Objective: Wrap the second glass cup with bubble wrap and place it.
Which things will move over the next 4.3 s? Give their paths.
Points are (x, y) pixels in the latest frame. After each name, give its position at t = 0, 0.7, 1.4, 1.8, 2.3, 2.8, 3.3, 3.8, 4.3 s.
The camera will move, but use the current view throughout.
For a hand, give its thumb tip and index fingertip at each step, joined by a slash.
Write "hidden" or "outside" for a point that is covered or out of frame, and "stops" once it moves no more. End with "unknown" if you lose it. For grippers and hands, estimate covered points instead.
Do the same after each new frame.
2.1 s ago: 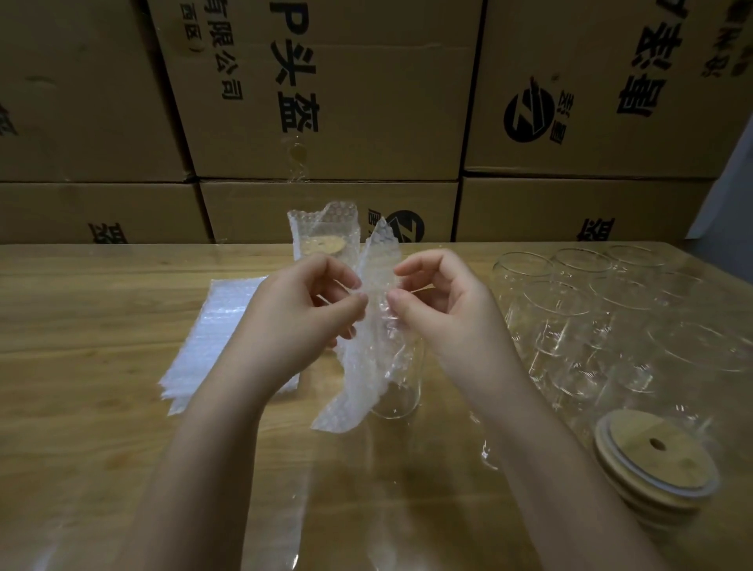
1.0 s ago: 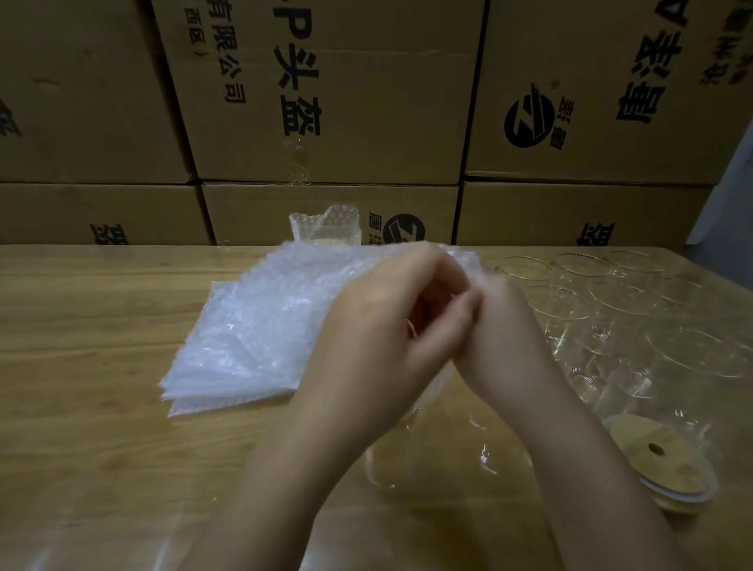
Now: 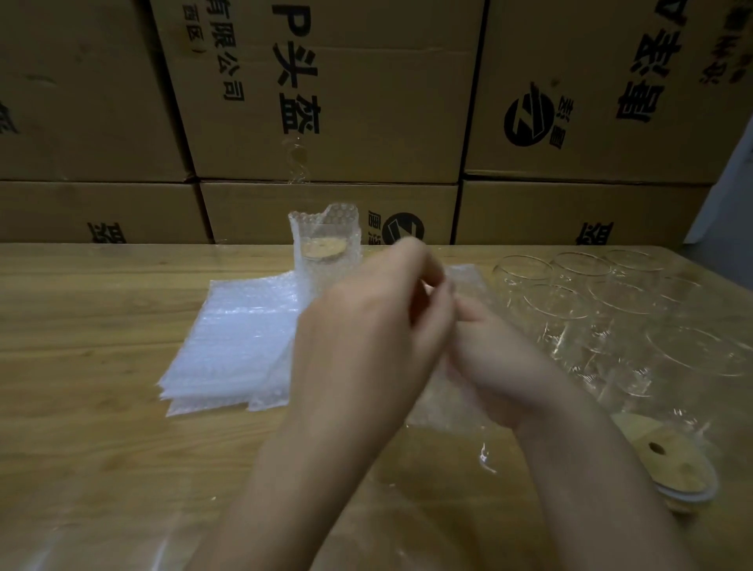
bubble wrap bag: (441, 371) (329, 345) (353, 335) (380, 342) (356, 353) (391, 356) (374, 364) (376, 377) (379, 377)
glass cup with wooden lid: hidden (392, 363) (460, 253) (464, 212) (437, 248) (455, 265) (404, 324) (387, 354) (386, 363)
left hand: (454, 284)/(444, 291) (307, 239)/(292, 241) (325, 285)/(344, 258) (356, 294)/(376, 265) (334, 284)/(349, 263) (364, 284)/(376, 279) (354, 273)/(360, 267) (359, 289)/(361, 283) (358, 326)/(372, 326)
right hand: (388, 304)/(359, 299) (383, 335)/(387, 305) (447, 261)/(527, 240) (488, 220)/(574, 208) (424, 255)/(513, 206) (434, 251)/(522, 191) (369, 321)/(422, 265) (359, 349)/(400, 301) (377, 336)/(385, 293)

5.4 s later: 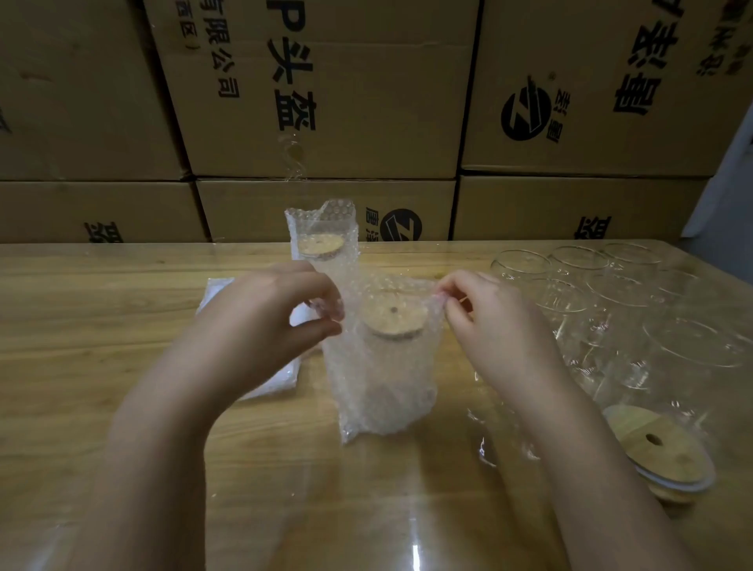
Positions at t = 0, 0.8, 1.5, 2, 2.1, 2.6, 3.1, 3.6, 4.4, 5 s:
bubble wrap bag: (386, 359) (395, 356) (393, 349) (387, 352) (385, 356) (390, 354) (397, 347) (411, 267) (396, 283) (390, 272)
glass cup with wooden lid: (391, 363) (395, 363) (397, 358) (390, 362) (386, 366) (389, 366) (390, 359) (408, 272) (392, 289) (386, 280)
left hand: (341, 325)/(341, 319) (355, 300)/(349, 288) (335, 275)/(332, 277) (333, 277)/(334, 273) (342, 287)/(330, 255) (386, 374)/(375, 303) (408, 347)/(380, 297) (438, 246)/(385, 187) (389, 248)/(373, 232) (417, 351)/(420, 342)
right hand: (448, 289)/(434, 291) (461, 292)/(454, 292) (469, 269)/(464, 274) (461, 274)/(453, 274) (454, 282)/(449, 275) (458, 286)/(450, 278) (439, 346)/(424, 340) (431, 351)/(417, 342) (424, 356)/(411, 348) (415, 356)/(409, 357)

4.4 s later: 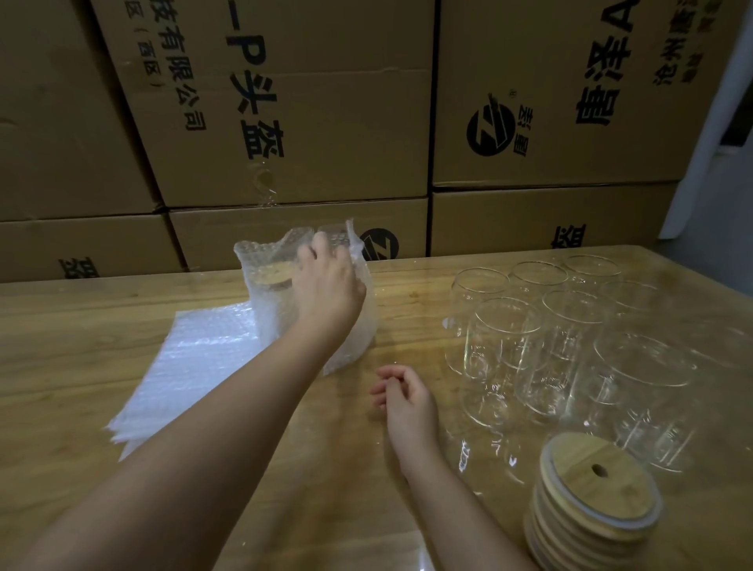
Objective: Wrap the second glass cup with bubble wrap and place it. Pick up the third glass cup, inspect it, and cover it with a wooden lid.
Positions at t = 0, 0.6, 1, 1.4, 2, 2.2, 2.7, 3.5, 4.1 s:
bubble wrap bag: (356, 308) (340, 300) stops
glass cup with wooden lid: (355, 314) (341, 307) stops
clear glass cup: (500, 361) (500, 361) (500, 361) (500, 361) (460, 367) (409, 371) (334, 367) (327, 361) (371, 381)
left hand: (350, 273)/(334, 257) (379, 378)/(383, 369) (370, 404)/(380, 400) (454, 356)/(445, 299) (468, 380)/(423, 360) (405, 382)/(360, 382) (307, 373)/(285, 376) (373, 403)/(323, 346) (401, 420)/(353, 349)
right hand: (391, 382)/(375, 375) (381, 382)/(372, 384) (381, 393)/(366, 392) (369, 438)/(380, 413) (386, 414)/(380, 390) (381, 424)/(357, 409) (391, 392)/(396, 390) (385, 390)/(381, 381) (412, 372)/(375, 374)

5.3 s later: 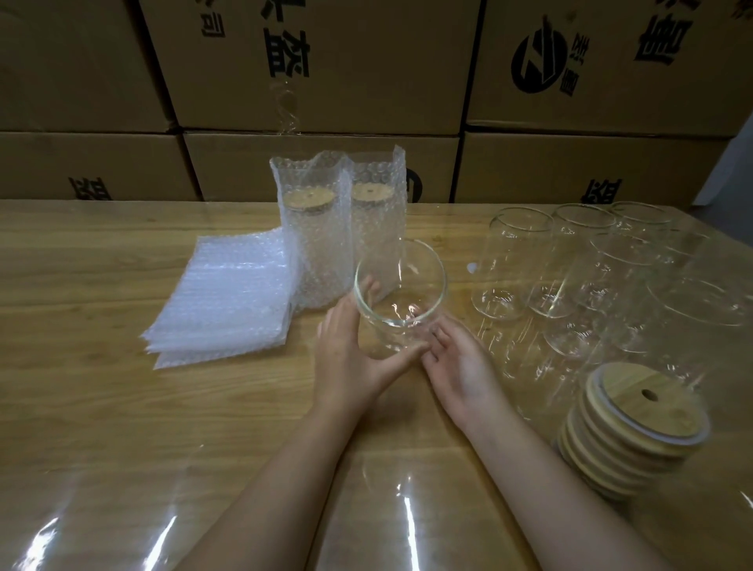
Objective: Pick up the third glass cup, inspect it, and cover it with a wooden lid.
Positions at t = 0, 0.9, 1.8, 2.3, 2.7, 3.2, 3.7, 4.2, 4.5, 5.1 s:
clear glass cup: (400, 297) (386, 283) (425, 318) (413, 320) (390, 322) (400, 331) (380, 315) (389, 318) (384, 314) (397, 353)
left hand: (429, 341)/(379, 275) (408, 325)/(350, 275) (440, 345)/(411, 277) (424, 322)/(402, 264) (364, 290)/(385, 289) (400, 307)/(413, 294) (356, 291)/(377, 275) (377, 292)/(383, 273) (374, 295)/(386, 290) (377, 293)/(419, 318)
right hand: (431, 316)/(420, 305) (397, 334)/(387, 320) (456, 302)/(435, 288) (422, 308)/(447, 272) (379, 347)/(367, 303) (407, 321)/(420, 274) (384, 329)/(409, 281) (381, 341)/(399, 282) (373, 348)/(358, 307) (429, 305)/(438, 285)

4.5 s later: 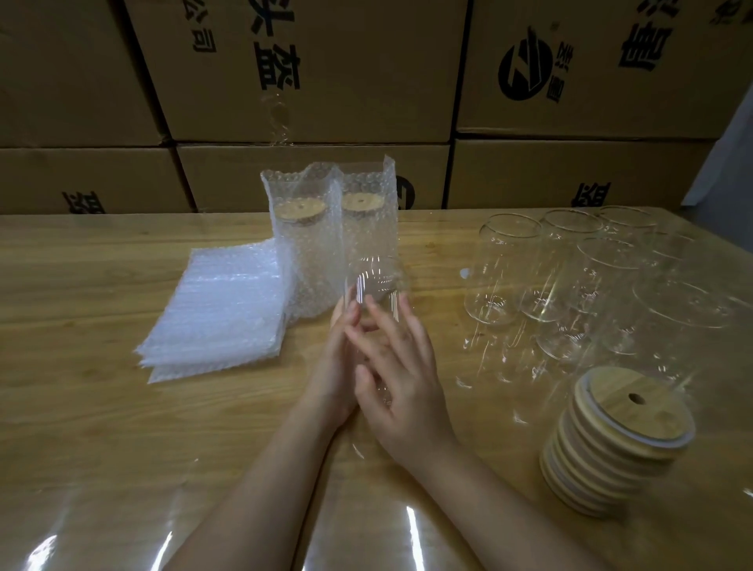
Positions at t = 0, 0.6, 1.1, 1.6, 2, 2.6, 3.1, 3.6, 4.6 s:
clear glass cup: (376, 324) (390, 362) (388, 326) (361, 319) (371, 325) (364, 323) (359, 309) (370, 338) (358, 312)
left hand: (366, 304)/(379, 298) (369, 303)/(412, 326) (330, 294)/(338, 293) (315, 297)/(315, 286) (320, 296)/(317, 281) (302, 297)/(317, 287) (297, 297)/(298, 286) (325, 303)/(323, 287) (294, 298)/(296, 288)
right hand: (366, 357)/(350, 317) (420, 313)/(429, 293) (441, 318)/(438, 322) (423, 325)/(413, 309) (422, 320)/(425, 288) (433, 320)/(404, 311) (420, 322)/(410, 296) (427, 322)/(423, 287) (412, 328)/(407, 294)

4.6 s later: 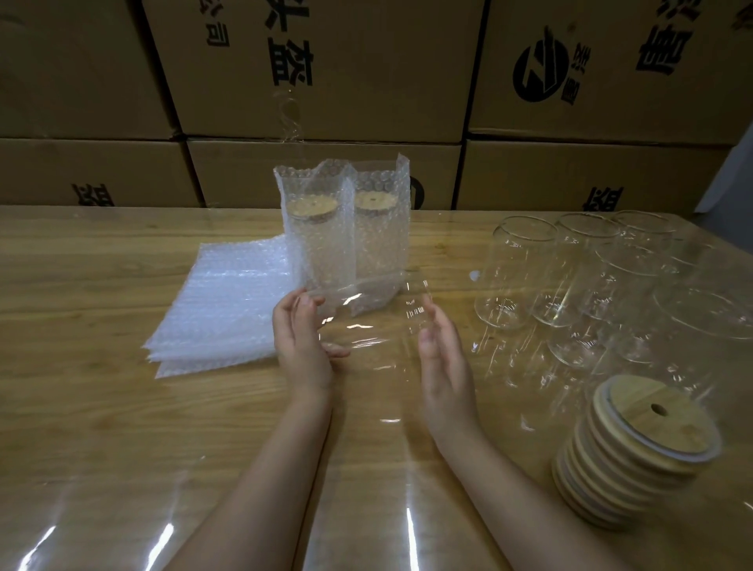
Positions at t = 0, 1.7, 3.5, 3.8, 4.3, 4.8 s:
clear glass cup: (369, 312) (414, 322) (388, 333) stops
round wooden lid: (659, 414) (659, 414) (410, 232) (385, 257) (389, 267) (388, 272)
left hand: (305, 296)/(306, 286) (415, 331)/(390, 270) (395, 234)/(397, 214) (367, 239)/(363, 216) (393, 274)/(393, 255) (389, 273)/(394, 261)
right hand: (425, 330)/(420, 295) (395, 340)/(436, 284) (358, 366)/(403, 297) (360, 371)/(403, 303) stops

